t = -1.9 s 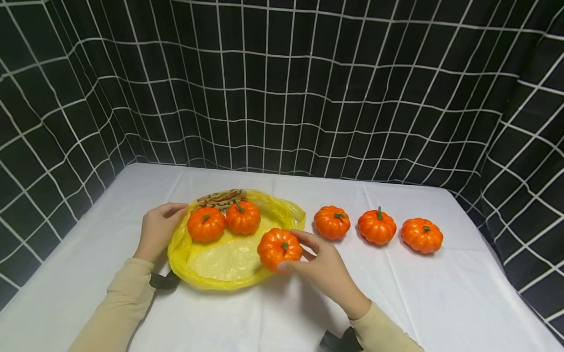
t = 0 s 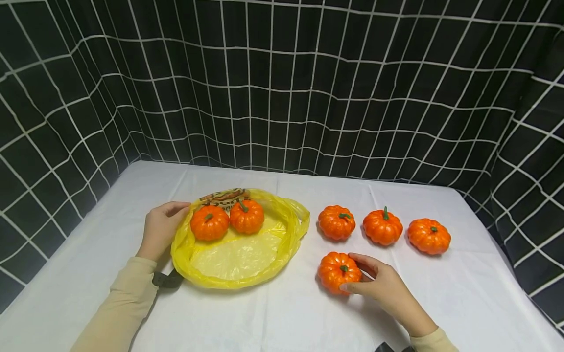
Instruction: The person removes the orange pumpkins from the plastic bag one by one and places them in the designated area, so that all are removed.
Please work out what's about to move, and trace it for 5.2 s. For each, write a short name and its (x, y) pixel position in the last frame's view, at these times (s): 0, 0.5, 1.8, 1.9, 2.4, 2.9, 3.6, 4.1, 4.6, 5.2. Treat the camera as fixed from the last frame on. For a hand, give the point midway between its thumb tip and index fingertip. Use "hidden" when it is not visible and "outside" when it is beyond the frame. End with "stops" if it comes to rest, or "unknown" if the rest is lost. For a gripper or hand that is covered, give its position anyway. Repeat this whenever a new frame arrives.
small orange pumpkin: (247, 216) (247, 216) (247, 216) (247, 215) (246, 215) (247, 215) (253, 213) (274, 218) (313, 225) (359, 244)
right hand: (351, 261) (338, 236) (265, 211) (264, 211) (263, 210) (263, 209) (274, 209) (293, 213) (329, 220) (370, 237)

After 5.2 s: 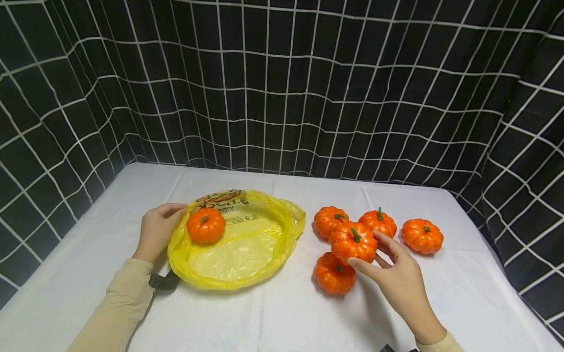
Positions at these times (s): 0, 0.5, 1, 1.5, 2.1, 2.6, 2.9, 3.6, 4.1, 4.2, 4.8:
small orange pumpkin: (353, 243) (380, 255) (398, 271) (391, 276) stops
right hand: (365, 237) (392, 248) (409, 261) (403, 265) (404, 267) (404, 268) (404, 261) (342, 232) (277, 224) (268, 222) (238, 216)

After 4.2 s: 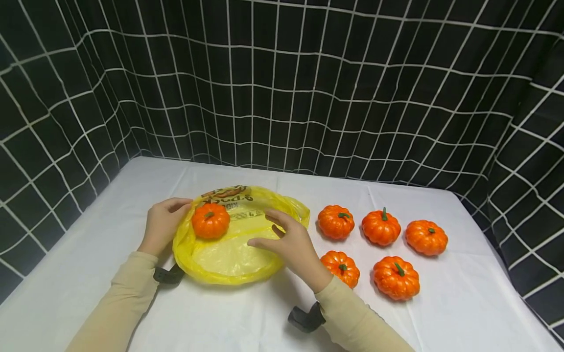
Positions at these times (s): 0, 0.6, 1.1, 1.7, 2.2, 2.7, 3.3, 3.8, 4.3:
small orange pumpkin: (211, 221) (211, 221) (211, 221) (212, 220) (229, 224) (265, 225) (319, 231) (362, 242) (414, 246)
right hand: (272, 220) (242, 213) (234, 212) (232, 213) (249, 216) (284, 219) (334, 225) (375, 234) (424, 240)

